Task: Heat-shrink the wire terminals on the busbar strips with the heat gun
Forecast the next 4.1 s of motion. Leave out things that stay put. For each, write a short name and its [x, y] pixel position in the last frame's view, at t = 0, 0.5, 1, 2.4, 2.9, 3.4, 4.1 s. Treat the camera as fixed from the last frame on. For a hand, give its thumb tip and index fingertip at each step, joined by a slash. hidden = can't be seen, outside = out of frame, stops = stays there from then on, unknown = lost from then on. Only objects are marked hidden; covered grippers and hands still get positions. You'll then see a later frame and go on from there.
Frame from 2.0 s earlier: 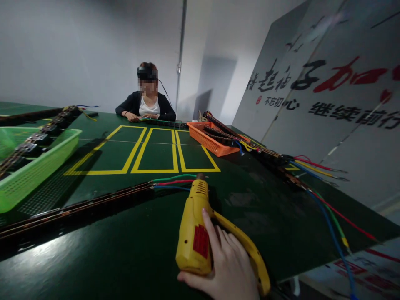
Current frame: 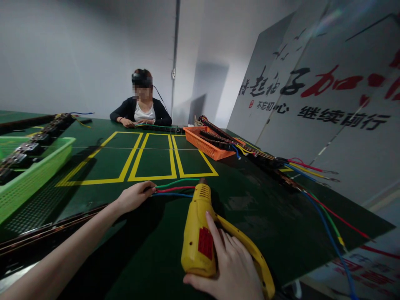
yellow heat gun: [201, 228] [170, 243] [150, 248] [177, 238] [177, 238] [177, 238] [200, 229]
left hand: [156, 188]/[157, 190] [155, 178]/[155, 186] [156, 181]/[155, 184] [155, 179]/[155, 186] [155, 181]/[156, 186] [154, 191]/[157, 189] [155, 183]/[155, 186]
right hand: [189, 278]/[210, 213] [154, 282]/[183, 222] [169, 281]/[160, 236] [166, 278]/[186, 221] unknown

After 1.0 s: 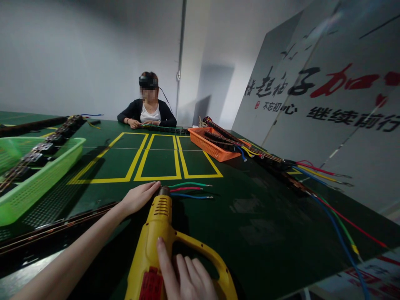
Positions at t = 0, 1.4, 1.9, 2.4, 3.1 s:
yellow heat gun: [156, 247] [181, 238] [181, 238] [181, 239] [204, 230]
left hand: [161, 182]/[160, 185] [160, 179]/[160, 186] [160, 181]/[161, 186] [159, 191]/[161, 189] [160, 184]/[160, 186]
right hand: [174, 281]/[165, 236] [170, 278]/[190, 222] unknown

